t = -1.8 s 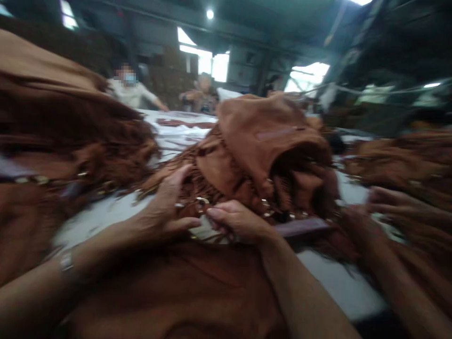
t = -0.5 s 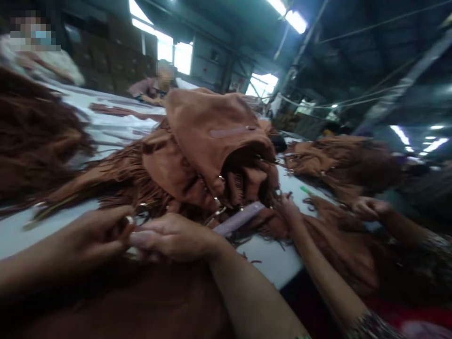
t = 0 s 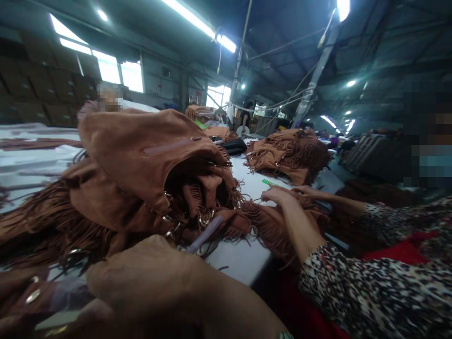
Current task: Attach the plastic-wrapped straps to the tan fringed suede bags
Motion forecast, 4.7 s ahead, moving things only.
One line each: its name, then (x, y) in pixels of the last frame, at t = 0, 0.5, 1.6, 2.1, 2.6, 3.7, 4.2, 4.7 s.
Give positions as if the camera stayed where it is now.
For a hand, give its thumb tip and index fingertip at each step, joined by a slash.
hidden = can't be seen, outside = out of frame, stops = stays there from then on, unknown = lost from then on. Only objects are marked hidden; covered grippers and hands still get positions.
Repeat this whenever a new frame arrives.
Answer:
plastic-wrapped strap: (38, 290) (37, 273) (25, 274) outside hidden (23, 248) (21, 249) outside
gold metal ring: hidden hidden hidden outside hidden outside (23, 292) (23, 294)

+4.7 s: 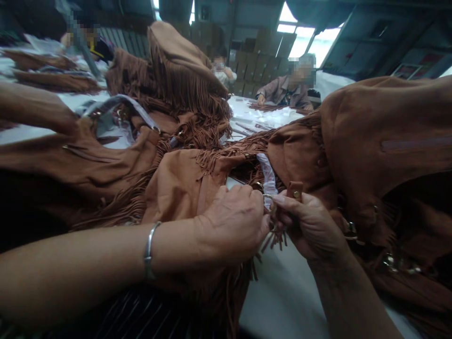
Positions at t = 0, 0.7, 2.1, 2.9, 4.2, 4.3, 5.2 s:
tan fringed suede bag: (198, 217) (196, 214) (197, 219) (194, 225) (191, 224) stops
plastic-wrapped strap: (268, 177) (264, 174) (259, 175) (257, 176) (253, 182) stops
gold metal ring: (268, 203) (261, 198) (248, 199) (251, 206) (251, 212) (252, 213) (248, 207)
left hand: (270, 216)/(256, 210) (268, 211)/(258, 201) (249, 212)/(254, 194) (252, 212)/(257, 202) (256, 212)/(251, 212) (255, 212)/(252, 213) (249, 203)/(253, 206)
right hand: (271, 197)/(281, 206) (270, 189)/(267, 203) (256, 197)/(258, 203) (261, 189)/(267, 214) (257, 196)/(274, 218) (255, 197)/(275, 218) (252, 204)/(264, 226)

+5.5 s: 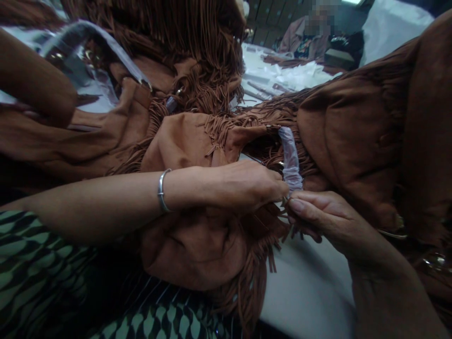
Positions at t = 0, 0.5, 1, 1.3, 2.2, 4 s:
plastic-wrapped strap: (291, 164) (295, 163) (304, 156) (307, 138) (304, 137) (324, 144)
gold metal ring: (285, 200) (277, 194) (282, 184) (291, 173) hidden (292, 198)
left hand: (271, 195)/(271, 201) (270, 192)/(274, 190) (278, 180)/(278, 180) (283, 179)/(300, 169) (283, 204)/(276, 194) (303, 206)/(288, 210)
right hand: (290, 200)/(301, 225) (277, 200)/(284, 219) (277, 194)/(276, 201) (287, 186)/(302, 199) (279, 181)/(292, 189) (310, 191)/(299, 205)

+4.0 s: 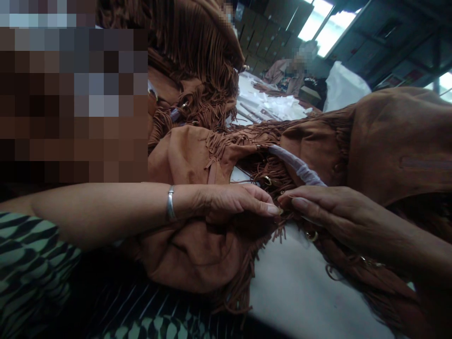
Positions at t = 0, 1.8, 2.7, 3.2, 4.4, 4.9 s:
tan fringed suede bag: (201, 221) (195, 223) (199, 223) (199, 220) (213, 208) (196, 224)
plastic-wrapped strap: (300, 169) hidden (300, 182) (297, 181) (309, 176) (280, 173)
gold metal ring: (278, 206) hidden (283, 209) (281, 205) (279, 196) (269, 199)
left hand: (286, 212)/(275, 215) (293, 221)/(272, 224) (279, 209)/(268, 212) (286, 218)/(266, 222) (293, 205)/(278, 201) (274, 210)/(271, 204)

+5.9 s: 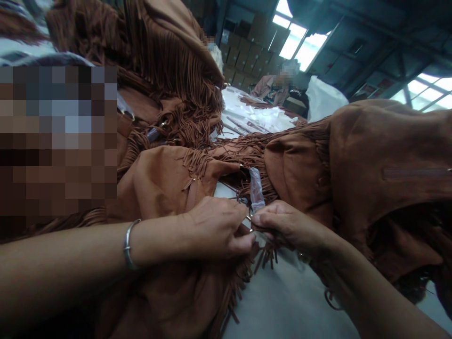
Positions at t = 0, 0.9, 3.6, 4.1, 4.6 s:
tan fringed suede bag: (169, 254) (167, 261) (234, 49) (259, 26) outside
right hand: (252, 220)/(271, 235) (257, 225)/(271, 254) unknown

